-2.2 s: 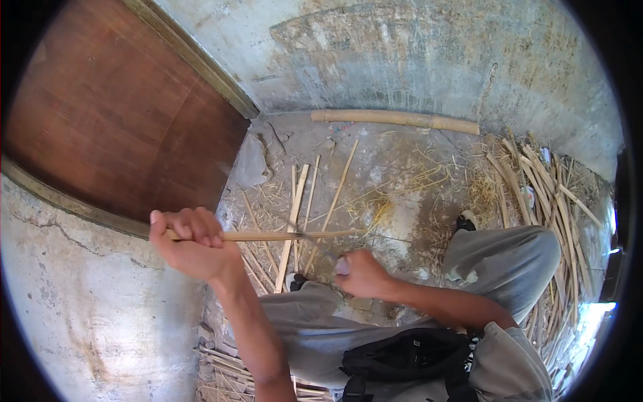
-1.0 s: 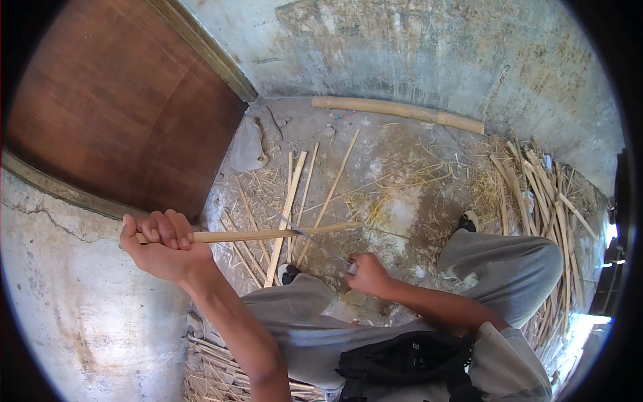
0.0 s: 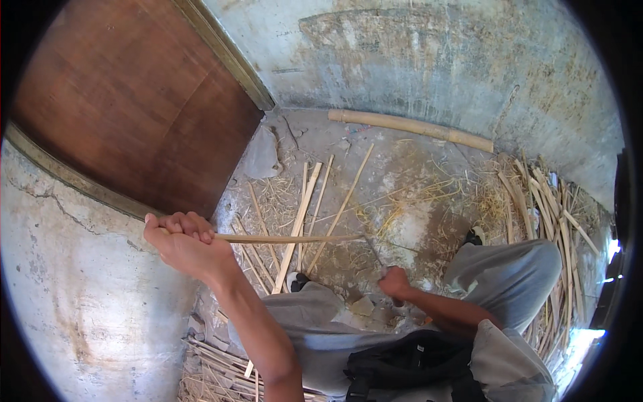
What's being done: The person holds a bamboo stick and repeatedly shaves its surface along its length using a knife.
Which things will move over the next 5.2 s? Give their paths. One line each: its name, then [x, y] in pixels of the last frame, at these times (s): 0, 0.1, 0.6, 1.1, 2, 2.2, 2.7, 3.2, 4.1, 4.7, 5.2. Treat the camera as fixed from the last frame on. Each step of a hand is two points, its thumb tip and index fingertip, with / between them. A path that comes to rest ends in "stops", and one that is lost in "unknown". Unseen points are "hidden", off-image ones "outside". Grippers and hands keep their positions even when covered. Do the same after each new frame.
flat bamboo stick: [266, 239] [262, 240] [259, 245] [249, 245] [296, 206] [314, 199] [303, 211] [298, 211] [275, 212] [257, 243] [246, 244]
long-bladed knife: [370, 244] [344, 247] [379, 245] [390, 247] [316, 167] [307, 161] [302, 179] [320, 191] [369, 234] [352, 239] [336, 249]
left hand: [149, 220]/[173, 234] [145, 224]/[167, 236] [140, 232]/[171, 242] [132, 239]/[164, 243] [204, 122]/[246, 149] [222, 108]/[264, 144] [221, 129]/[245, 174] [217, 132]/[244, 174] [164, 168]/[185, 200] [142, 223]/[169, 253] [133, 223]/[155, 248]
right hand: [380, 281]/[385, 278] [365, 281]/[369, 275] [397, 279]/[401, 276] [409, 283]/[412, 279] [362, 248]/[373, 248] [341, 234]/[364, 247] [350, 254]/[366, 262] [359, 253]/[371, 260] [385, 269]/[391, 269] [377, 279]/[382, 278] [366, 287]/[372, 286]

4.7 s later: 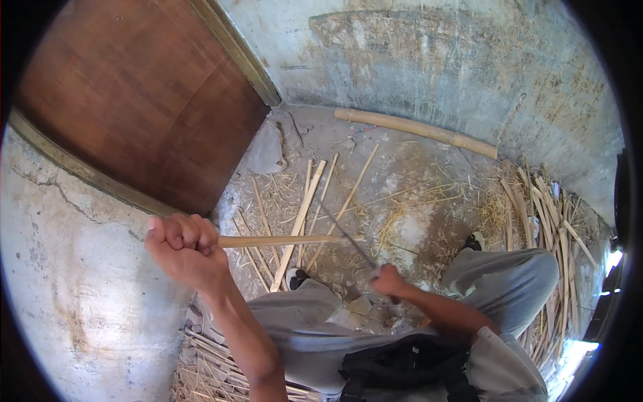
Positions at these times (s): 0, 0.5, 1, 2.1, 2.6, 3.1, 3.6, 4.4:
flat bamboo stick: [261, 241] [250, 242] [247, 241] [223, 237] [244, 253] [252, 238] [244, 237] [245, 246]
long-bladed knife: [352, 240] [336, 250] [321, 241] [344, 235] [348, 241] [329, 255] [307, 245] [364, 250]
left hand: [150, 218]/[175, 247] [140, 217]/[161, 242] [143, 215]/[163, 239] [167, 190]/[194, 204] [173, 215]/[194, 237] [163, 200]/[181, 225] [153, 203]/[172, 223] [150, 220]/[167, 237]
right hand: [375, 281]/[380, 280] [363, 288]/[370, 288] [355, 282]/[360, 279] [372, 278]/[379, 278] [371, 284]/[376, 281] [353, 289]/[358, 289] [342, 284]/[351, 283] [385, 293]/[388, 292]

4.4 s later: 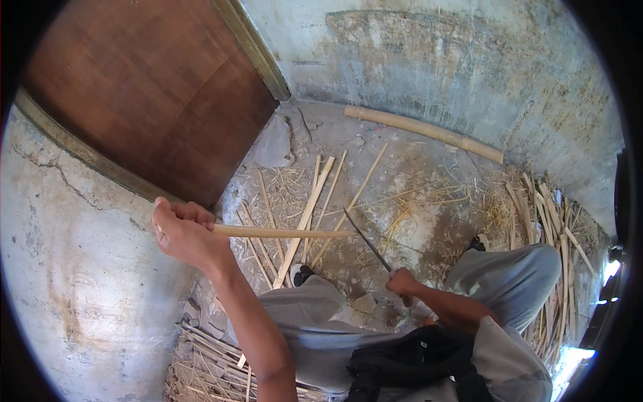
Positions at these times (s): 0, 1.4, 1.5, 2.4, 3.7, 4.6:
flat bamboo stick: [261, 232] [292, 211] [284, 210] [295, 224] [346, 229] [312, 249]
long-bladed knife: [371, 245] [353, 230] [330, 224] [311, 194] [371, 214] [318, 241]
left hand: [158, 200]/[176, 220] [191, 150]/[231, 187] [166, 169]/[216, 188] [162, 211]/[225, 208] [220, 213]/[263, 230] [173, 232]/[226, 251]
right hand: [390, 289]/[393, 288] [367, 280]/[369, 280] [357, 274]/[360, 272] [361, 252]/[369, 236] [396, 255]/[402, 258] [375, 276]/[385, 278]

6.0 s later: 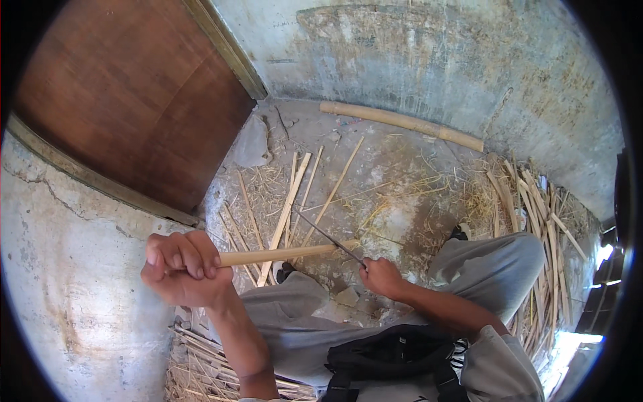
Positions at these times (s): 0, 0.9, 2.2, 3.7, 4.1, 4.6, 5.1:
flat bamboo stick: [263, 256] [266, 256] [243, 254] [243, 252] [251, 247] [228, 239] [239, 242]
long-bladed knife: [335, 242] [363, 246] [306, 246] [342, 253] [357, 244] [387, 250] [376, 231]
left hand: [148, 253]/[171, 266] [150, 260]/[176, 272] [127, 248]/[148, 258] [127, 245]/[152, 256] [135, 239]/[160, 249] [120, 246]/[137, 252] [135, 236]/[159, 246]
right hand: [363, 270]/[370, 270] [380, 270]/[385, 269] [342, 270]/[346, 269] [367, 270]/[370, 268] [383, 269]/[385, 268] [411, 274]/[415, 271] [394, 248]/[400, 250]

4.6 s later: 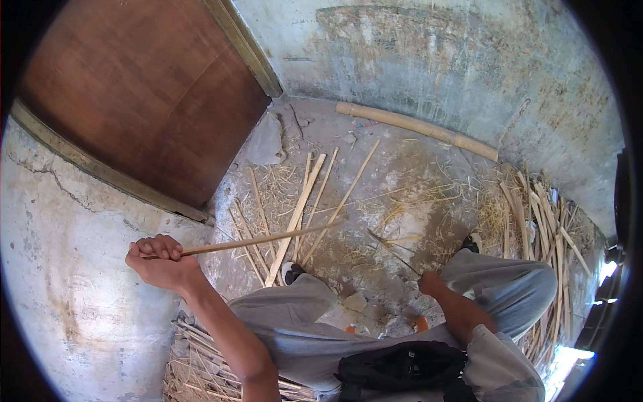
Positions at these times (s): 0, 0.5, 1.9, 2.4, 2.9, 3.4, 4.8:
flat bamboo stick: [243, 242] [256, 248] [256, 242] [256, 241] [257, 241] [272, 239] [258, 230]
long-bladed knife: [398, 256] [389, 237] [347, 234] [327, 197] [323, 223] [348, 228] [334, 238]
left hand: [128, 245]/[147, 252] [146, 237]/[171, 248] [145, 226]/[180, 246] [154, 222]/[188, 245] [162, 218]/[187, 238] [186, 209]/[214, 237] [159, 203]/[183, 227]
right hand: [420, 282]/[423, 279] [406, 256]/[412, 258] [370, 271]/[379, 276] [347, 254]/[354, 259] [354, 266]/[366, 268] [371, 264]/[379, 263] [353, 268]/[364, 267]

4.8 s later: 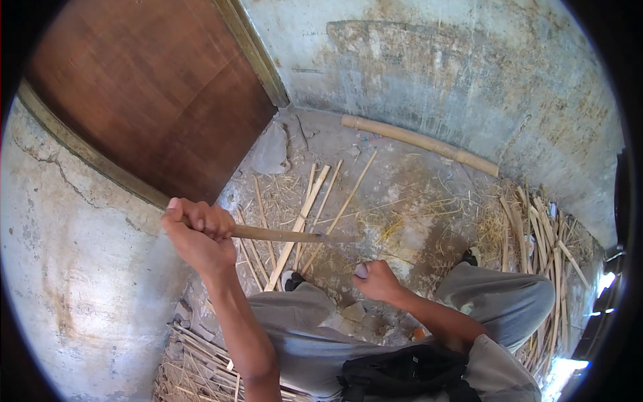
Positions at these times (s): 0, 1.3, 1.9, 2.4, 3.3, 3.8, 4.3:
flat bamboo stick: [267, 234] [257, 229] [252, 221] [252, 236] [262, 247] [280, 249] [287, 247]
long-bladed knife: [337, 247] [361, 251] [362, 228] [372, 235] [337, 244] [343, 235] [345, 233]
left hand: [170, 201]/[192, 227] [163, 192]/[184, 216] [159, 193]/[183, 193] [147, 225]/[173, 238] [157, 243]/[196, 255] [173, 249]/[219, 265] [182, 252]/[230, 269]
right hand: [354, 277]/[365, 277] [379, 283]/[384, 282] [384, 267]/[392, 269] [382, 271]/[388, 278] [354, 282]/[360, 286] [363, 278]/[368, 281] [357, 281]/[364, 284]

